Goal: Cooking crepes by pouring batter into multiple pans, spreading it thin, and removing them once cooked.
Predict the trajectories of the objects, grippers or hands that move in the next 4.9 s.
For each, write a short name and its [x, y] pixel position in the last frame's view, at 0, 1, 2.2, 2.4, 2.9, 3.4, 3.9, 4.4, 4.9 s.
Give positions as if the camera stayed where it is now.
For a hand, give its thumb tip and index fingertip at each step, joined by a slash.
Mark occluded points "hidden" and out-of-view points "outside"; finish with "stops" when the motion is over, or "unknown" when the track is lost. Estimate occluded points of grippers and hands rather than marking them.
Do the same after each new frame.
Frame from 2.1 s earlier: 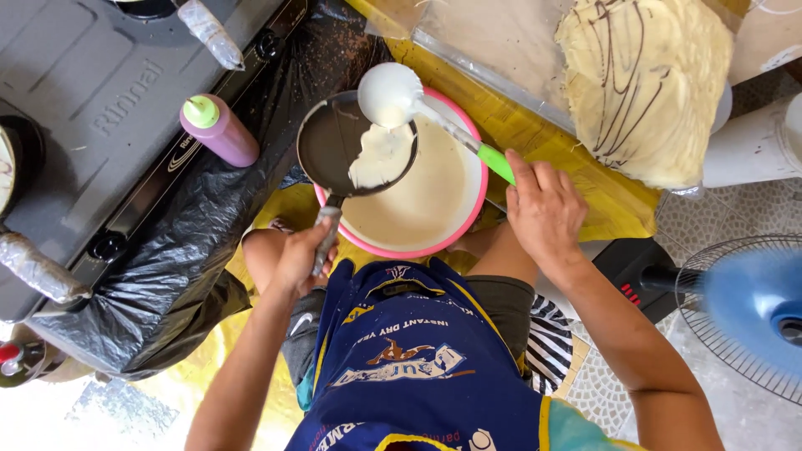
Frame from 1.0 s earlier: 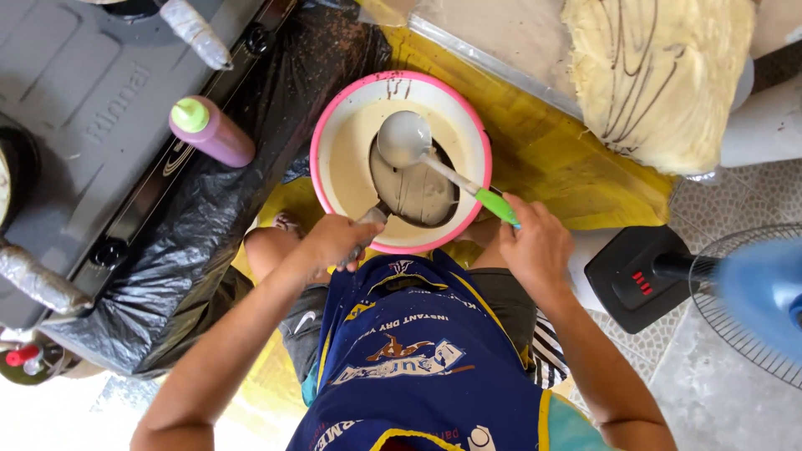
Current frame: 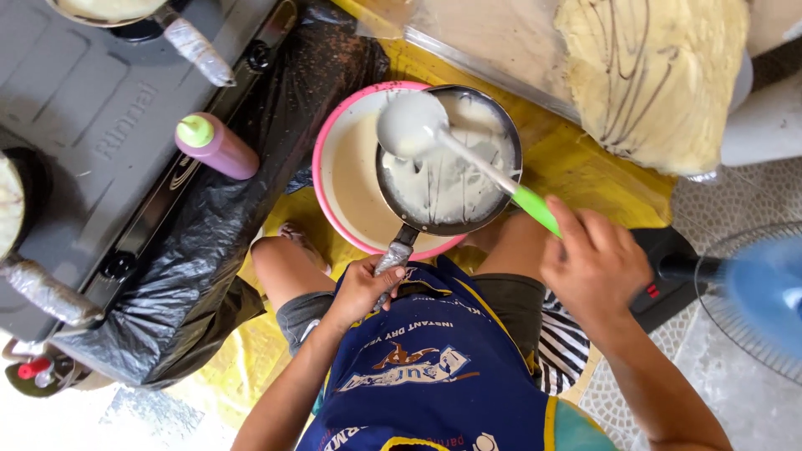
small frying pan with wrapped handle: [449, 160] [388, 171] [447, 146] [350, 76] [14, 184] outside stops
small frying pan with wrapped handle: [10, 207] [10, 207] outside outside [127, 93] [655, 31] [681, 16] [626, 7] outside
ladle with green handle: [474, 159] [463, 221] [476, 240] stops
left hand: [404, 271]/[401, 275] [346, 258]/[317, 268] [332, 247]/[322, 240] [273, 232]/[273, 230] [46, 265]/[81, 274] [151, 304]/[198, 279] [224, 282]/[267, 279] [275, 285]/[302, 285] [386, 247]/[383, 232]
right hand: [568, 223]/[551, 203] [496, 248]/[490, 229] [45, 274]/[70, 288] outside [347, 187]/[311, 178] [592, 191]/[598, 165] [704, 127]/[722, 83] [725, 34]/outside [488, 136]/[497, 127]

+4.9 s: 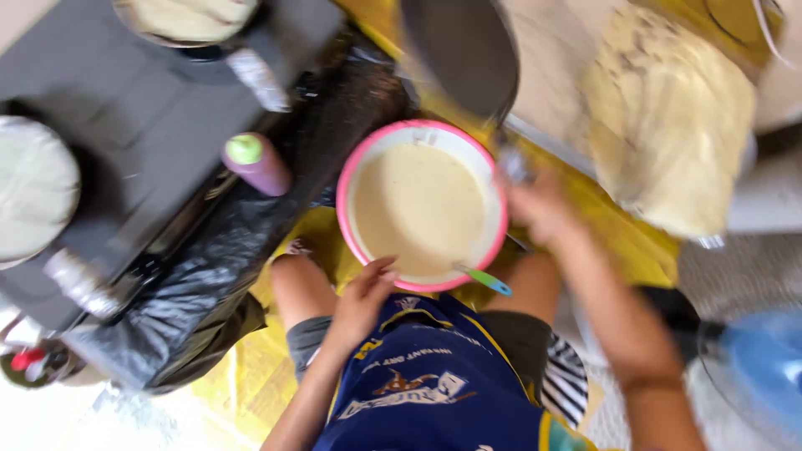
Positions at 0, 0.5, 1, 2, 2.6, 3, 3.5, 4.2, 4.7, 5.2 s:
small frying pan with wrapped handle: [460, 53] [79, 232] [246, 234] [313, 203] [218, 163] [155, 136] [553, 189] [679, 359] [425, 156] [335, 190]
purple squeeze bottle with green cap: [257, 164] [257, 164] [374, 233] [438, 185] [250, 164] stops
red spatula: [431, 5] [431, 5] [431, 5] [431, 5] [431, 5] outside [590, 252] [574, 402] [506, 164] [431, 26]
left hand: [395, 273]/[392, 258] [263, 325]/[259, 322] [301, 330]/[303, 360] [335, 310]/[342, 328] unknown
right hand: [500, 180]/[509, 172] [270, 204]/[301, 176] [338, 256]/[354, 202] [408, 185]/[436, 148] [386, 86]/[382, 68] [423, 29]/outside [594, 283]/[601, 275] [566, 415]/[563, 413] [508, 195]/[499, 186] [427, 80]/[432, 57]

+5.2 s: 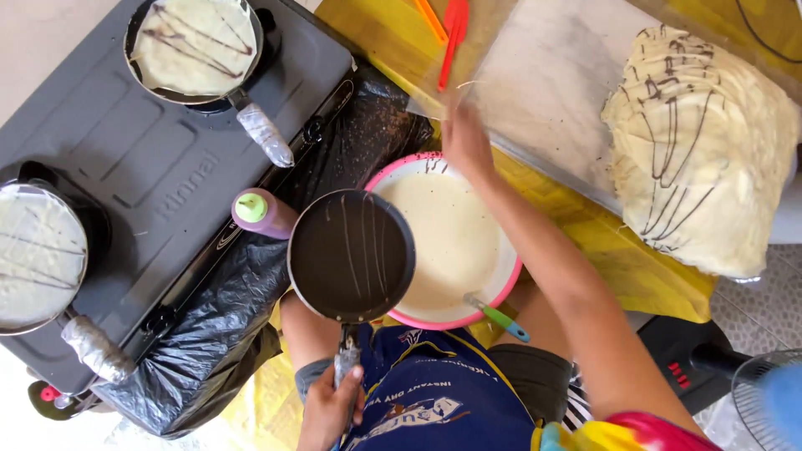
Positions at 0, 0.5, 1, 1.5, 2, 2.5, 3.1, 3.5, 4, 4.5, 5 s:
small frying pan with wrapped handle: [351, 256] [382, 263] [418, 238] [400, 226] [392, 209] [447, 254] [460, 252] [450, 241] [418, 240] [442, 265] [437, 248]
ladle with green handle: [497, 317] [498, 283] [524, 276] [490, 255] [474, 246] [482, 255] [517, 256] [530, 275] [514, 266] [481, 294] [485, 310]
left hand: [359, 365]/[357, 394] [372, 355]/[366, 391] [381, 315]/[357, 322] [378, 294]/[376, 316] [390, 312]/[402, 323] [409, 300]/[411, 323] [420, 331]/[417, 348] [412, 328]/[410, 345] [380, 319]/[356, 331] [360, 330]/[361, 339] [386, 313]/[362, 315]
right hand: [445, 118]/[450, 94] [510, 289]/[509, 292] [585, 307]/[577, 285] [561, 297]/[544, 277] [556, 299]/[540, 278] [536, 308]/[531, 281] [566, 315]/[570, 290] [587, 342]/[594, 320] [552, 316]/[560, 294] [508, 327]/[499, 308] [495, 333]/[491, 312]

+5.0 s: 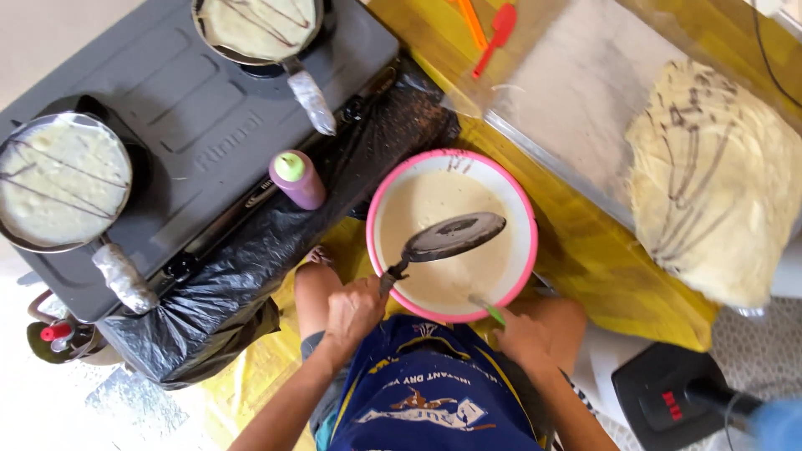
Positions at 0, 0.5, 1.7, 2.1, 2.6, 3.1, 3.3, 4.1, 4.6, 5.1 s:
small frying pan with wrapped handle: [454, 237] [424, 224] [278, 38] stops
small frying pan with wrapped handle: [258, 23] outside [788, 166] [755, 155] [397, 152] [172, 262] [218, 270] [448, 273] [282, 234] [175, 256]
ladle with green handle: [489, 309] [505, 320] [505, 320] [505, 320] [505, 320] [505, 320] [505, 320] [505, 320] [505, 320] [488, 307]
purple squeeze bottle with green cap: [298, 179] [298, 179] [298, 179] [298, 179] [302, 179] [306, 180] [344, 193] [530, 295] [419, 228] [294, 191]
left hand: [396, 294]/[373, 292] [410, 293]/[410, 309] [432, 264]/[451, 278] [447, 297]/[465, 319] [467, 307]/[449, 275] [266, 369]/[268, 382] [294, 363]/[293, 390] [434, 349]/[426, 355] [326, 350]/[322, 369] [287, 385]/[291, 382]
right hand: [497, 331]/[495, 311] [315, 70]/[316, 98] [686, 280]/[712, 260] [727, 274]/[766, 241] [458, 261]/[429, 269] [288, 208]/[318, 159] [331, 205]/[358, 164] [513, 319]/[534, 276] [399, 241]/[421, 189] [334, 240]/[348, 197]

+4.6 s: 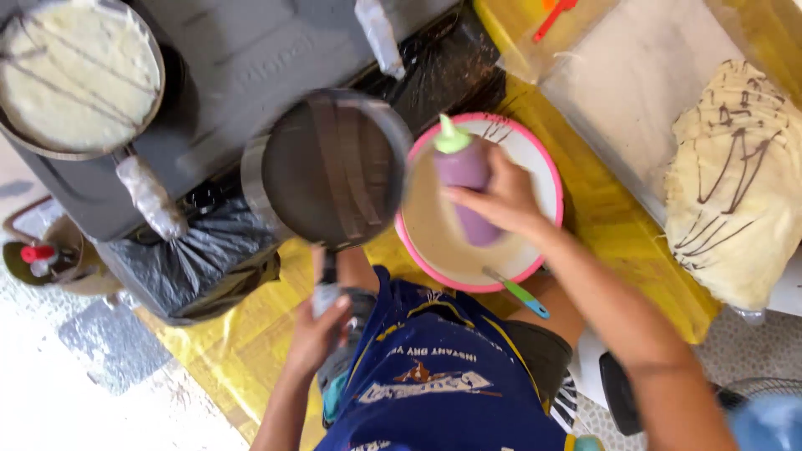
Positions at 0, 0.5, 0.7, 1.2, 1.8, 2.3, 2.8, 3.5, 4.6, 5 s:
small frying pan with wrapped handle: [330, 168] [213, 173] [393, 173] [464, 190] [480, 179] [468, 178] [517, 188] [517, 213] [486, 201] [496, 201]
ladle with green handle: [516, 292] [501, 277] [495, 271] [568, 245] [552, 233] [576, 207] [556, 228] [591, 243] [572, 234] [511, 276]
purple squeeze bottle with green cap: [467, 184] [334, 130] stops
left hand: [346, 298]/[338, 317] [306, 327]/[308, 325] [370, 298]/[358, 319] [410, 260]/[379, 261] [433, 234]/[423, 254] [420, 257]/[426, 280] [461, 240]/[457, 266] [453, 282]/[442, 298] [437, 273]/[418, 281] [417, 264]/[393, 265]
right hand: [447, 194]/[473, 143] [363, 187]/[382, 144] [507, 275]/[500, 275] [601, 267]/[600, 270] [595, 288]/[595, 260] [620, 269]/[621, 242] [597, 288]/[599, 264] [611, 302]/[628, 283] [589, 285]/[602, 266] [526, 306]/[522, 286]

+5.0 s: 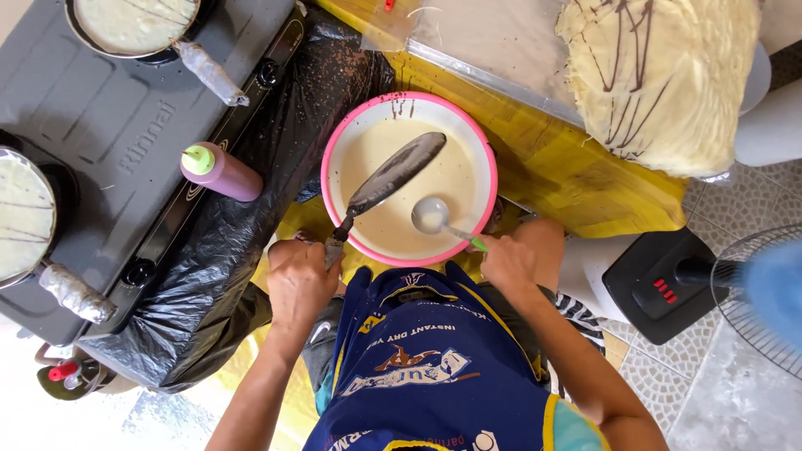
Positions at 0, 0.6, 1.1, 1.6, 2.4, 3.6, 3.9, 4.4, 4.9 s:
small frying pan with wrapped handle: [20, 215] [20, 215] [20, 215] outside [617, 90] [181, 161] [108, 282] [319, 217] [389, 198]
small frying pan with wrapped handle: [397, 172] [408, 182] [409, 189] [140, 105] outside stops
ladle with green handle: [460, 233] [463, 242] hidden hidden [474, 254] stops
purple squeeze bottle with green cap: [222, 172] [222, 172] [222, 172] [222, 172] [222, 172] [222, 175] [222, 175] [369, 233] [445, 202]
left hand: [346, 258]/[319, 267] [352, 256]/[344, 260] [353, 247]/[349, 239] [193, 236]/[217, 246] [172, 328]/[214, 311] [340, 276]/[331, 257] [243, 359]/[239, 370] [344, 310]/[342, 319] [392, 290]/[390, 297]
right hand: [483, 255]/[476, 238] [466, 256]/[470, 242] [145, 277]/[173, 269] [22, 219]/[18, 243] [591, 220]/[580, 198] [325, 246]/[333, 278] [235, 210]/[246, 139] [380, 260]/[372, 211] [448, 220]/[453, 174]

